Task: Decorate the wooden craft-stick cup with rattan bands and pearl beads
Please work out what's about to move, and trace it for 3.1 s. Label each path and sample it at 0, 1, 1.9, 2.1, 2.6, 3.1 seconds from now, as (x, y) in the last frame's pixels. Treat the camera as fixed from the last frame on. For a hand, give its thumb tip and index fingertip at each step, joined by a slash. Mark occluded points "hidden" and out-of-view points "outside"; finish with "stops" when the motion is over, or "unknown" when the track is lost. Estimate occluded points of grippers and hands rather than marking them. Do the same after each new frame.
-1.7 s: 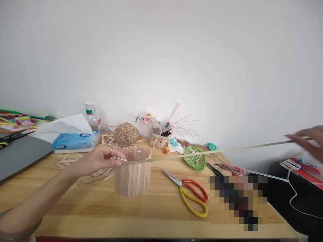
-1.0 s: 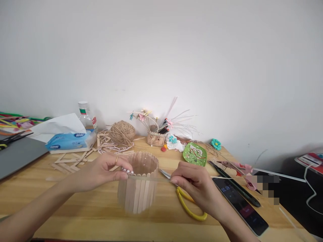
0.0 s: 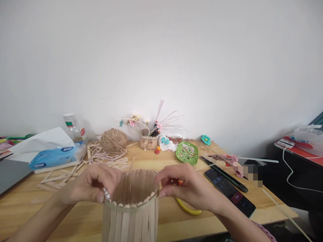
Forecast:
wooden craft-stick cup: (131, 210) (136, 183) (139, 165) (138, 163) stops
long thin rattan strip: (212, 165) (200, 166) (187, 170) (185, 170) stops
left hand: (107, 200)/(112, 205) (123, 157)/(122, 155) (142, 178)/(130, 153) (141, 175)/(130, 152) (144, 178)/(130, 152) (145, 176)/(134, 151)
right hand: (156, 194)/(153, 189) (148, 164)/(149, 173) (142, 172)/(141, 173) stops

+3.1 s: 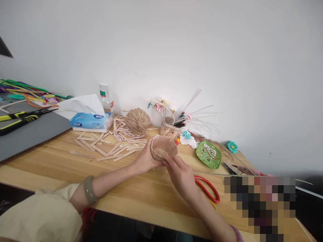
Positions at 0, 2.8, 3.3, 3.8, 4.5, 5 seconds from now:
wooden craft-stick cup: (164, 149) hidden hidden hidden (165, 195) (164, 197)
long thin rattan strip: (217, 175) (176, 213) (176, 215) (154, 187) (135, 164) (137, 168)
right hand: (165, 162)/(162, 158) (176, 207)/(174, 199) (176, 216)/(167, 210) (186, 171)/(177, 162) (170, 170)/(168, 167) (182, 182)/(170, 173)

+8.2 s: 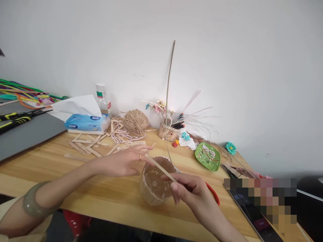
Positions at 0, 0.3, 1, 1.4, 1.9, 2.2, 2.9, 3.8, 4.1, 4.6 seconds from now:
wooden craft-stick cup: (157, 182) (158, 173) (159, 163) (158, 162) (159, 164) (156, 173) (136, 200) (140, 198) (135, 196) (149, 182)
long thin rattan strip: (169, 152) (165, 136) (156, 133) (156, 130) (157, 134) (163, 144) (175, 155) (185, 152) (179, 156) (175, 155)
left hand: (141, 173)/(153, 168) (151, 182)/(152, 184) (149, 173)/(157, 166) (149, 174)/(155, 169) (152, 170)/(155, 172) (148, 169)/(150, 170) (116, 178)/(120, 177) unknown
right hand: (168, 181)/(159, 185) (181, 178)/(171, 182) (168, 182)/(162, 183) (167, 179)/(161, 179) (167, 177)/(164, 182) (172, 174)/(170, 188) (159, 180)/(162, 182) (175, 182)/(160, 175) (179, 197)/(158, 185) (175, 219)/(171, 203)

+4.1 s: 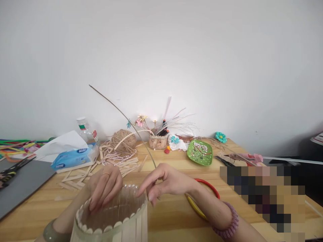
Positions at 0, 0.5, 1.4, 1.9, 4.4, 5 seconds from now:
wooden craft-stick cup: (112, 216) (131, 199) (151, 180) stops
long thin rattan strip: (154, 163) (149, 164) (161, 146) (152, 163) (122, 153) (127, 150)
right hand: (147, 202)/(134, 198) (151, 226)/(152, 211) (168, 160)/(169, 158) (168, 179)/(168, 178) unknown

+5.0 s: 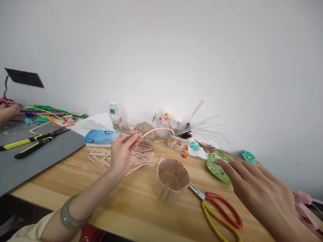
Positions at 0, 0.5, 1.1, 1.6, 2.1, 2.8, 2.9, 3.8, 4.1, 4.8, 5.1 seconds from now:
long thin rattan strip: (156, 145) (159, 145) (136, 196) (141, 225) (147, 225) (146, 226) (146, 226) (148, 225) (147, 225) (155, 221) (193, 230)
red and yellow scissors: (211, 204) (211, 204) (216, 208) (232, 211) (220, 226) (212, 220) (212, 219) (212, 218) (212, 219) (214, 197) (212, 195)
left hand: (140, 135)/(138, 133) (144, 138)/(144, 136) (161, 157)/(163, 155) (177, 187)/(178, 196) (187, 190)/(181, 204) (185, 188)/(180, 202) (186, 187)/(182, 202) (188, 188)/(186, 204) (187, 188)/(182, 204) (182, 185)/(181, 192) (167, 175)/(165, 180)
right hand: (237, 173)/(216, 161) (250, 181)/(230, 165) (227, 218)/(223, 218) (223, 211)/(232, 220) (210, 233)/(207, 239) (199, 226)/(201, 230) (201, 225)/(203, 233) (204, 225)/(203, 232) (205, 224)/(203, 232) (212, 200)/(217, 202) (215, 195)/(218, 197)

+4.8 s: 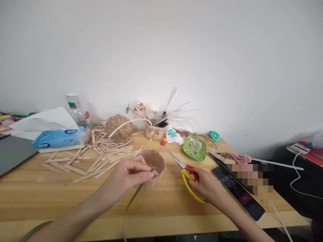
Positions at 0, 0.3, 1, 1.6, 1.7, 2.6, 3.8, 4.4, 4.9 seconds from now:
wooden craft-stick cup: (150, 168) (150, 168) (148, 170) (142, 178) (141, 179) (140, 181) (130, 202) (129, 203) (140, 187)
long thin rattan strip: (125, 216) (164, 211) (160, 185) (159, 178) (159, 177) (156, 175) (158, 187) (161, 190) (152, 180)
left hand: (153, 172)/(153, 179) (138, 166)/(137, 172) (139, 179)/(140, 182) (142, 179)/(146, 178) (141, 178)/(145, 177) (140, 175)/(142, 179) (116, 182)/(118, 186) (112, 182)/(114, 188) (134, 177)/(141, 180)
right hand: (186, 177)/(190, 178) (188, 172)/(191, 173) (159, 187)/(156, 193) (161, 179)/(158, 186) (160, 178)/(157, 184) (157, 176)/(156, 183) (155, 190)/(166, 190) (160, 194)/(167, 193) (155, 184)/(151, 189)

